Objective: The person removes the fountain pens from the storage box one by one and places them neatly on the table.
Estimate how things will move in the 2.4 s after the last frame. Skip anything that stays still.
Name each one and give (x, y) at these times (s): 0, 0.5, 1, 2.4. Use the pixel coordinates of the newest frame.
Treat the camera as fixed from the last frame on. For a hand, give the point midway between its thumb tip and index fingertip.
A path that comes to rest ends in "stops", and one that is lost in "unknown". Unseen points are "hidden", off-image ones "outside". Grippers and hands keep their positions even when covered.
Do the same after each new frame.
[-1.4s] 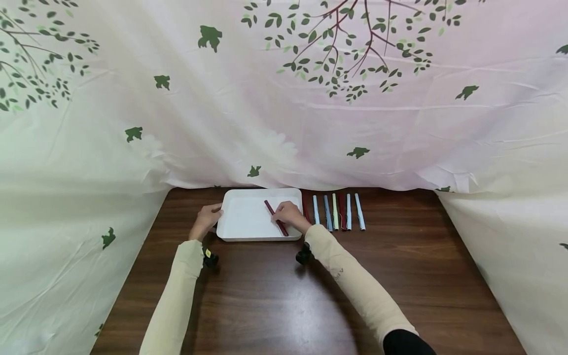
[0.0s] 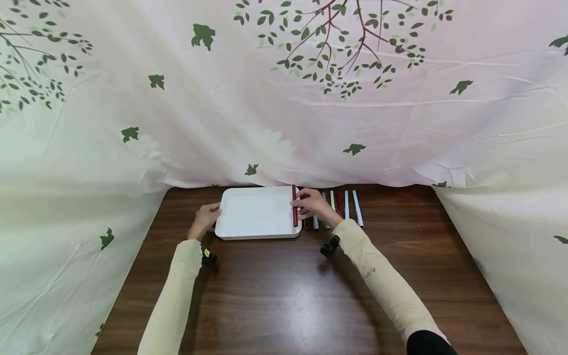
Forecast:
dark red fountain pen: (295, 205) (312, 203) (337, 204) (367, 209)
right hand: (297, 201) (315, 199) (341, 200) (373, 204)

